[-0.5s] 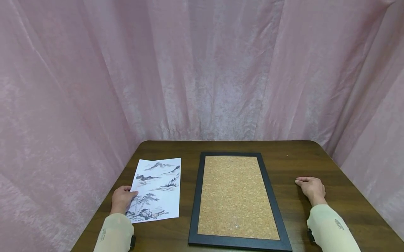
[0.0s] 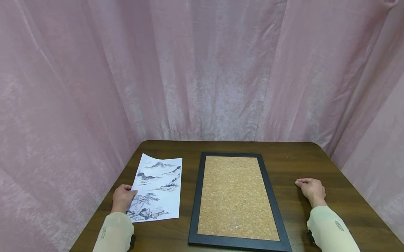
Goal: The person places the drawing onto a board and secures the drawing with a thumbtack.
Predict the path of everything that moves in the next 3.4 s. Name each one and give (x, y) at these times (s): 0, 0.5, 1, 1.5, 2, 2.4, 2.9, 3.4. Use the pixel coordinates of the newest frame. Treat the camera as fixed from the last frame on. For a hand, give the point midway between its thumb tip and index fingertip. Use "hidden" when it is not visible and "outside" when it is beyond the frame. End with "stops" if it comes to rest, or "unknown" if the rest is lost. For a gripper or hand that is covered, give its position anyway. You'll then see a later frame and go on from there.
ink landscape drawing on white paper: (157, 188) (156, 185) (157, 182) (163, 169) (163, 162) stops
small thumbtack: (296, 183) (296, 183) (296, 183) (296, 183) (288, 195) (263, 192) (241, 173) (226, 159)
left hand: (132, 190) (132, 186) (133, 179) (138, 169) (139, 163) stops
right hand: (294, 182) (294, 182) (294, 181) (293, 181) (287, 194) (261, 191) (239, 173) (225, 159)

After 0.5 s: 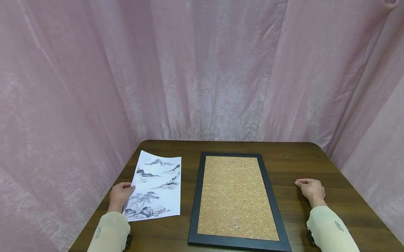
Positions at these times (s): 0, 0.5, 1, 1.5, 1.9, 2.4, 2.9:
ink landscape drawing on white paper: (156, 185) (157, 182) (163, 169) (163, 161) (164, 161) stops
small thumbtack: (295, 183) (296, 183) (296, 183) (288, 195) (262, 192) (241, 173) (226, 159)
left hand: (132, 185) (133, 179) (138, 169) (139, 163) stops
right hand: (294, 182) (293, 181) (293, 181) (287, 194) (261, 191) (239, 173) (225, 159)

